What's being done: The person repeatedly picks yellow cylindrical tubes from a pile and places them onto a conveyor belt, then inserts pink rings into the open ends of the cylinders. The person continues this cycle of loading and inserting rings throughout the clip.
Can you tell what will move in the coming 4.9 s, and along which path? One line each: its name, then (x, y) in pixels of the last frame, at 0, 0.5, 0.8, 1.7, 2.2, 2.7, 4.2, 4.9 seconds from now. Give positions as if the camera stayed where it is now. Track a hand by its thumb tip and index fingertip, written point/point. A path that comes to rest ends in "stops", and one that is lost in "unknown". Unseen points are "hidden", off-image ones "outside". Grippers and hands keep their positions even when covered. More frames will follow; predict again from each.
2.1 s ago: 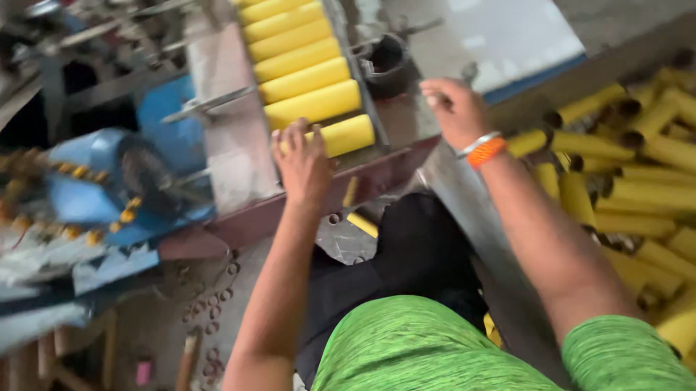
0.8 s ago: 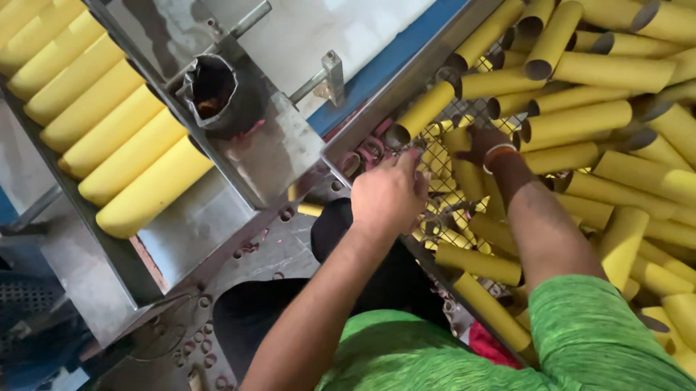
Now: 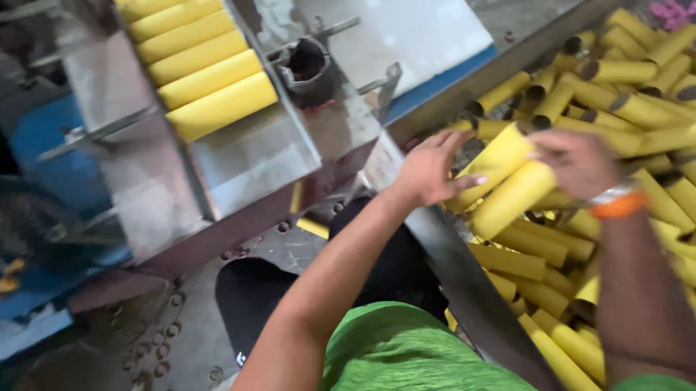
yellow tube: (489, 165) (284, 101) (265, 127) (228, 82) (228, 82) (228, 82) (228, 82) hidden
yellow tube: (513, 199) (286, 158) (273, 155) (293, 111) stops
yellow tube: (457, 136) (457, 136) (457, 136) (457, 136) (481, 145) (528, 199) (343, 79) (224, 83)
yellow tube: hidden hidden hidden hidden hidden hidden (357, 117) (227, 97)
left hand: (483, 179)/(473, 131) (294, 120)/(271, 85) (254, 136)/(246, 112) (466, 176)/(456, 166) (466, 164)/(446, 158) (467, 161)/(454, 154) (370, 161)/(342, 87) (351, 157)/(336, 113)
right hand: (530, 157)/(523, 143) (319, 92)/(315, 77) (306, 96)/(304, 84) (462, 178)/(476, 164) (487, 169)/(492, 165) (557, 221)/(552, 202) (391, 85)/(396, 65) (509, 189)/(510, 179)

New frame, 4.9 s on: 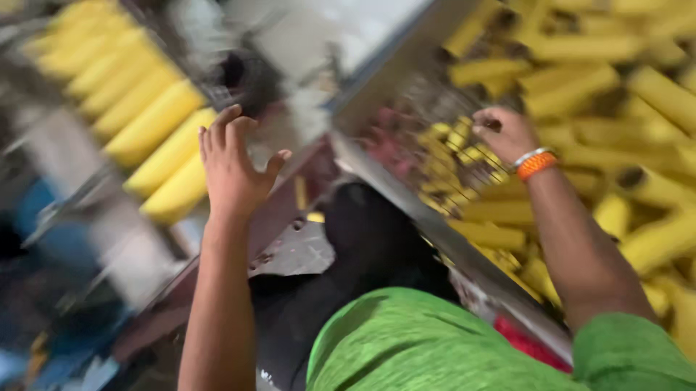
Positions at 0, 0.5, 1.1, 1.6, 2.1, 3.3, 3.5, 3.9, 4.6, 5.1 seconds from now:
yellow tube: hidden (520, 187) (472, 112) (192, 152) (184, 153) (127, 129) stops
yellow tube: hidden (502, 211) (468, 158) (211, 183) (204, 171) (148, 149) stops
yellow tube: hidden hidden hidden hidden hidden (491, 149) (512, 131) (472, 85) (195, 183) (142, 144)
yellow tube: hidden hidden hidden hidden hidden hidden (490, 156) (463, 132) (221, 202) (162, 168)
left hand: (288, 160)/(253, 124) (445, 164)/(432, 129) (433, 159)/(421, 105) (254, 183)/(173, 120) (237, 183)/(188, 133) (445, 167)/(432, 142) (439, 161)/(427, 137) (429, 168)/(407, 112) (239, 223)/(190, 167) (404, 189)/(393, 139)
right hand: (472, 131)/(470, 120) (531, 194)/(553, 182) (497, 129)/(497, 100) (219, 119)/(202, 98) (415, 109)/(415, 100) (541, 121)/(548, 116) (527, 137)/(535, 131) (511, 97)/(515, 90) (266, 130)/(260, 119) (491, 179)/(496, 173)

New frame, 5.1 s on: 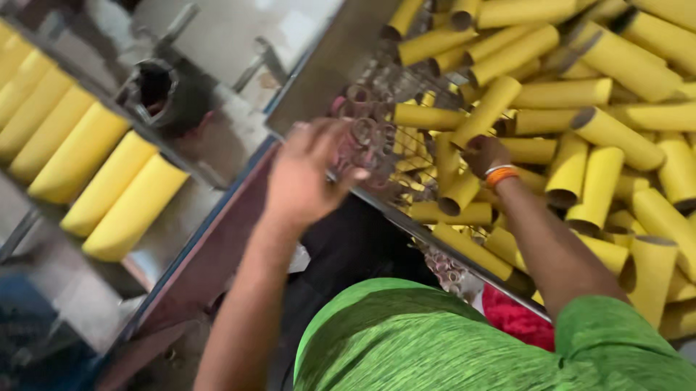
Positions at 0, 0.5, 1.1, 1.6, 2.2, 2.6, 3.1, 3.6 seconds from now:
yellow tube: (447, 163) (444, 171) (394, 142) (147, 149) (136, 208) (115, 173) stops
yellow tube: (461, 191) (456, 190) (414, 162) (184, 179) (157, 228) (144, 196) stops
yellow tube: (428, 117) (428, 117) (428, 117) (428, 117) (428, 117) (428, 117) (437, 108) (431, 182)
yellow tube: hidden hidden (451, 176) (451, 176) (451, 176) (451, 176) (451, 176) (445, 197)
left hand: (357, 175)/(337, 124) (403, 158)/(385, 122) (398, 154)/(379, 109) (242, 202)/(153, 162) (210, 225)/(148, 196) (407, 161)/(388, 113) (410, 143)/(395, 126) (400, 170)/(392, 155)
right hand: (463, 149)/(468, 143) (444, 133)/(448, 128) (421, 115)/(404, 108) (212, 95)/(190, 89) (361, 91)/(356, 80) (460, 126)/(479, 103) (449, 125)/(463, 104) (452, 156)/(454, 140)

